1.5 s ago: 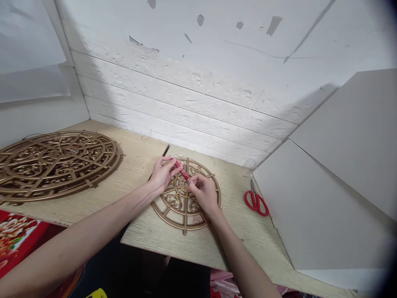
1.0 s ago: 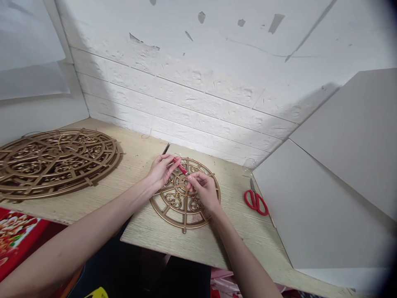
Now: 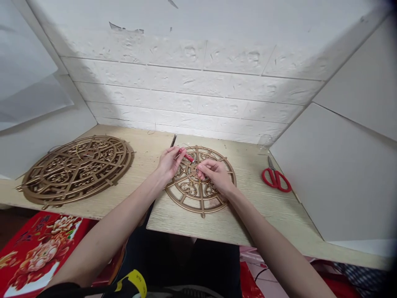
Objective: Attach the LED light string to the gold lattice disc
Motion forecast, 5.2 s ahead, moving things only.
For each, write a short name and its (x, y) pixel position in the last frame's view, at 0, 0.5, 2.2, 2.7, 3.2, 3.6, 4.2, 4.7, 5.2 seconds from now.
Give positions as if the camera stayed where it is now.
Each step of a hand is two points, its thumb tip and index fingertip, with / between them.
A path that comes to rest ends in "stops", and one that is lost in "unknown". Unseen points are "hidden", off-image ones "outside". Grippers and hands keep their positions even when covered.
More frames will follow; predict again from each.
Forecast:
small red tube ornament: (188, 157) (191, 160) (191, 161) (183, 155) (180, 155) (180, 159) (181, 161) (179, 158) (178, 159)
thin gold string: (196, 169) (197, 170) (195, 170) (228, 167) (226, 168) (211, 163) (214, 164) (213, 162) (217, 161)
left hand: (180, 148)/(178, 148) (182, 150)/(181, 149) (184, 149)/(182, 149) (177, 144)/(176, 143) (176, 143)/(176, 142) (182, 142)/(180, 141) (185, 143)/(182, 141) (181, 142)/(179, 140) (181, 142)/(179, 140)
right hand: (198, 165)/(197, 170) (198, 166)/(198, 171) (197, 169)/(195, 174) (238, 143)/(233, 145) (266, 153)/(264, 152) (212, 160)/(217, 168) (214, 162)/(214, 166) (211, 161)/(214, 162) (216, 160)/(215, 159)

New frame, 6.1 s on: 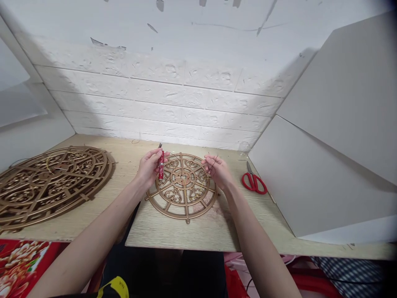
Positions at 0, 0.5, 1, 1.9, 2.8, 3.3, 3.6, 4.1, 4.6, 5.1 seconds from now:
small red tube ornament: (161, 168) (161, 168) (163, 171) (164, 172) (168, 177) (169, 181) stops
thin gold string: (206, 161) (203, 156) (206, 156) (210, 154) (208, 166) (204, 164) (205, 167) (206, 169) (205, 171) (211, 155)
left hand: (163, 152)/(162, 150) (163, 152)/(162, 150) (168, 153)/(166, 150) (171, 154)/(169, 152) (176, 161)/(174, 159) (179, 165)/(178, 164) (181, 165)/(180, 164) (180, 165)/(177, 164) stops
right hand: (206, 158)/(206, 157) (205, 164)/(206, 156) (207, 160)/(208, 159) (210, 156)/(209, 152) (206, 168)/(206, 171) (205, 169)/(204, 169) (205, 169)/(204, 171) (205, 169)/(204, 171) (204, 171)/(202, 173) (214, 153)/(215, 151)

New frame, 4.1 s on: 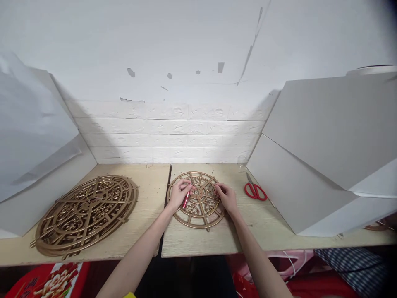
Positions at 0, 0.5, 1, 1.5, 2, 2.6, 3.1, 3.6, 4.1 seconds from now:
thin gold string: (215, 185) (215, 186) (218, 173) (218, 173) (194, 181) stops
left hand: (194, 184)/(191, 183) (194, 184)/(191, 183) (194, 184)/(190, 183) (194, 184)/(190, 184) (194, 183)/(191, 175) (196, 185)/(193, 176) (196, 185)/(192, 180) (196, 185)/(193, 182) (197, 186)/(194, 183)
right hand: (215, 185)/(212, 185) (214, 186)/(212, 187) (220, 172)/(220, 169) (222, 168)/(222, 166) (195, 181)/(194, 182) (196, 182)/(195, 183) stops

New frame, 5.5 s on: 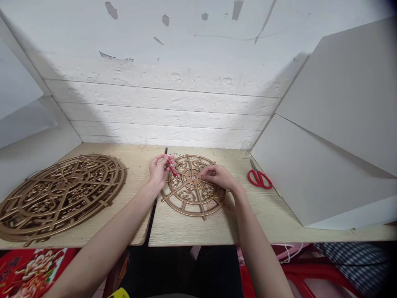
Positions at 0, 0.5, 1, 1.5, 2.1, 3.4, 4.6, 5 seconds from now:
thin gold string: (198, 176) (197, 183) (198, 177) (199, 175) (211, 164) (206, 158) (182, 176) (183, 177)
right hand: (204, 178)/(201, 177) (197, 186)/(199, 183) (202, 180)/(199, 178) (205, 178)/(200, 177) (214, 163)/(213, 159) (209, 159)/(207, 156) (181, 177)/(181, 172) (183, 177)/(182, 174)

